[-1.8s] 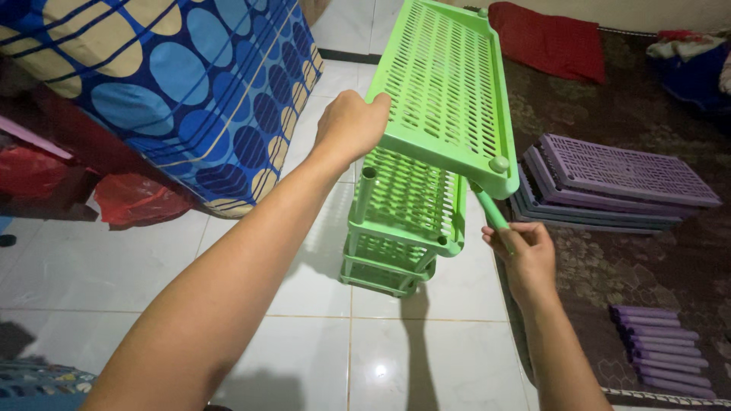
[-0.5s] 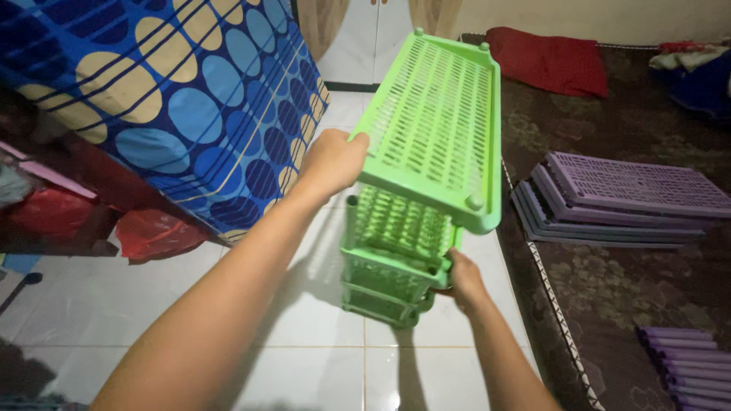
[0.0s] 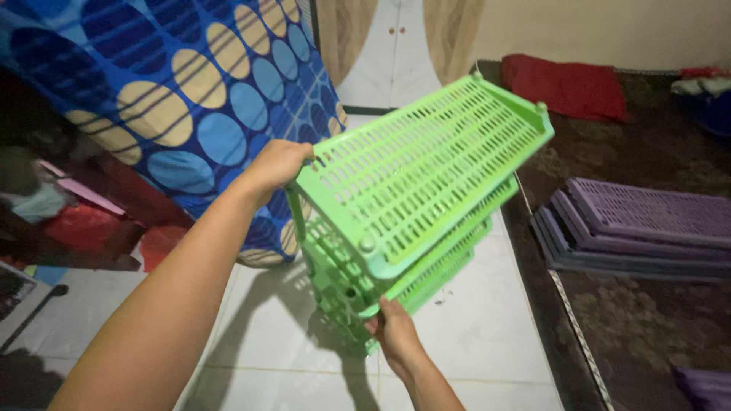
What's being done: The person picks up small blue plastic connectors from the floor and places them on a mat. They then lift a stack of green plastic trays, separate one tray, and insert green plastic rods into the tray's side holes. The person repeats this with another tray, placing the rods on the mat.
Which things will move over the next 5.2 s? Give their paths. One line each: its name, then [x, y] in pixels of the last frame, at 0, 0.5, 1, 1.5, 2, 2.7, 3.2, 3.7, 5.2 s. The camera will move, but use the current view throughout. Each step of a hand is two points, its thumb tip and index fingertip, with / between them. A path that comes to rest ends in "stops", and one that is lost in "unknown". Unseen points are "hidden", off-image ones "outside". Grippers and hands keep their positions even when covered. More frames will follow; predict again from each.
green slotted plastic top tray: [420, 169] [406, 170] [403, 172] [405, 173] [391, 174] [389, 170] [390, 163] [398, 168] [392, 160]
green tiered plastic rack: [383, 280] [376, 273] [380, 274] [386, 267] [379, 268] [376, 259] [372, 259] [372, 258] [368, 244]
green plastic rod: [416, 272] [368, 275] [321, 277] [321, 277] [321, 277] hidden hidden hidden hidden
left hand: [313, 152]/[316, 167] [289, 154]/[295, 168] [283, 138]/[281, 145] [319, 183]/[309, 166] [387, 226]/[409, 192] [364, 210]/[396, 195] [344, 179]/[379, 167] [357, 204]/[328, 184] [431, 220]/[425, 196]
right hand: [384, 296]/[374, 303] [538, 183]/[540, 190] [477, 182]/[473, 186] [476, 192]/[469, 196] [446, 205]/[441, 206] [570, 227]/[567, 222] [486, 250]/[477, 240] [460, 246]/[457, 255] [523, 234]/[530, 228]

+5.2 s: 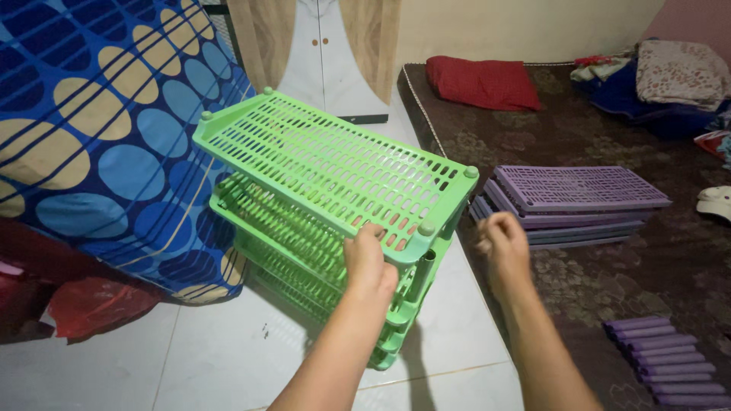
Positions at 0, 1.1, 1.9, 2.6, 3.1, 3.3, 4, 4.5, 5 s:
green slotted plastic top tray: [333, 169] [343, 123] [339, 126] [331, 154] [349, 165] [350, 163] outside hidden hidden
left hand: [382, 227]/[373, 203] [357, 199]/[356, 178] [387, 204]/[376, 182] [95, 183]/[169, 172] [175, 155]/[196, 158] [181, 159]/[194, 150] outside unknown
right hand: [472, 227]/[478, 220] [447, 202]/[447, 222] [486, 158]/[477, 151] [509, 174]/[501, 156] [508, 168]/[499, 150] [505, 165]/[498, 147] outside unknown

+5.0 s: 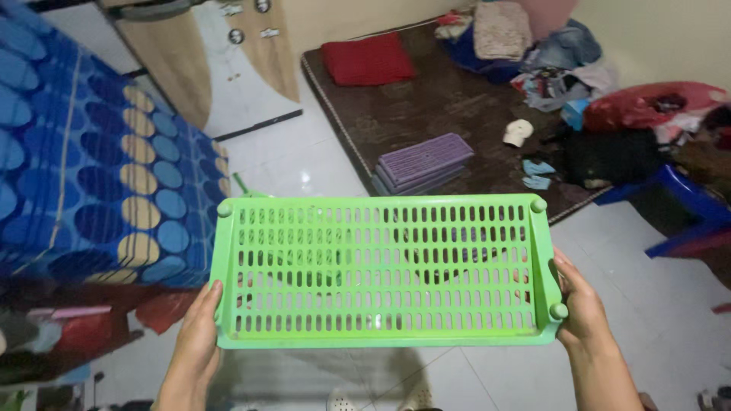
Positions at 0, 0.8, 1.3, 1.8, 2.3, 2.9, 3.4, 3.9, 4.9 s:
green slotted plastic top tray: [385, 271] outside outside outside outside outside outside [670, 109] [576, 67]
left hand: [217, 285]/[233, 273] [559, 274]/[550, 265] [668, 241]/[658, 242] [704, 167]/[694, 170] [724, 152]/[705, 152] [727, 199]/[695, 197] [661, 210]/[636, 208] [574, 159]/[562, 162] [506, 122]/[498, 128]
right hand: [557, 259]/[539, 241] outside outside outside outside outside outside [698, 102]/[683, 102] [599, 58]/[587, 60]

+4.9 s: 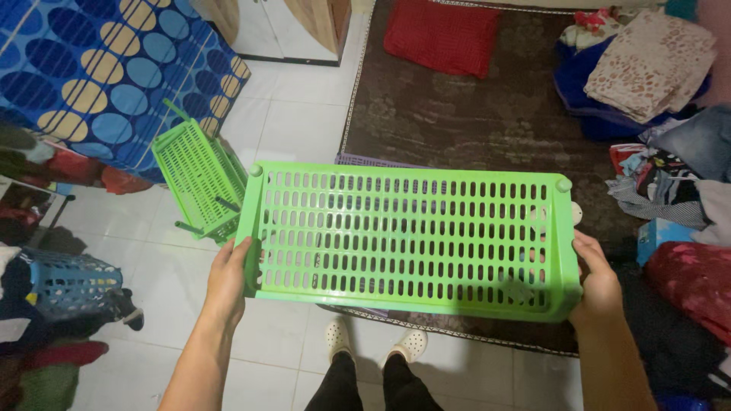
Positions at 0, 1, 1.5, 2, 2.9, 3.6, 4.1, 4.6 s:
green slotted plastic top tray: [409, 237] [397, 188] [405, 175] [404, 176] [397, 169] stops
left hand: [247, 239]/[255, 236] [328, 186]/[320, 179] [344, 178]/[339, 167] [347, 178]/[341, 167] [346, 200]/[333, 187] [267, 204]/[260, 183] [213, 307]/[225, 264] outside
right hand: [581, 242]/[565, 229] [465, 218]/[475, 203] [460, 198]/[468, 185] [457, 198]/[466, 188] [444, 204]/[446, 205] [459, 213]/[449, 200] [501, 291]/[475, 258] [399, 338]/[371, 314]

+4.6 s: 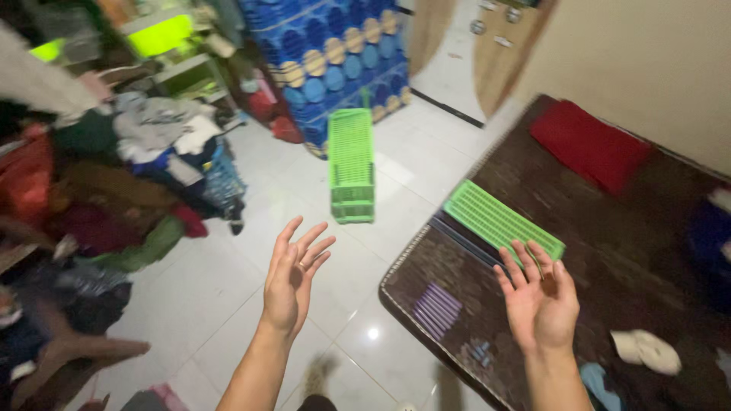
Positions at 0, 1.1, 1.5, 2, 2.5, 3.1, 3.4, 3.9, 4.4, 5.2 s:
left hand: [292, 244]/[300, 217] [21, 177]/[45, 161] [72, 102]/[90, 93] [133, 40]/[151, 38] [191, 16]/[212, 18] [232, 21]/[248, 22] [250, 8]/[263, 12] [283, 9]/[294, 16] [325, 76]/[328, 84] [336, 88]/[340, 96]
right hand: [561, 261]/[530, 244] [216, 145]/[207, 142] [229, 85]/[223, 84] [258, 52]/[257, 52] [274, 53]/[278, 50] [307, 55]/[311, 56] [313, 33]/[316, 36] [330, 31]/[333, 34] [361, 72]/[361, 75] [361, 93]/[371, 88]

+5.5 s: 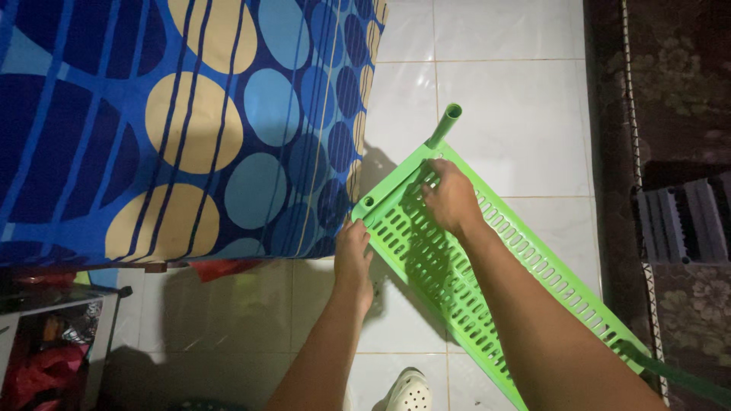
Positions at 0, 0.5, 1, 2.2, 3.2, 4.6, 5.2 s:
green plastic rod: [394, 195] [406, 206] hidden hidden hidden hidden outside
left hand: [360, 224]/[362, 213] [340, 234]/[335, 217] unknown
right hand: [426, 187]/[430, 162] [463, 217]/[470, 192] unknown

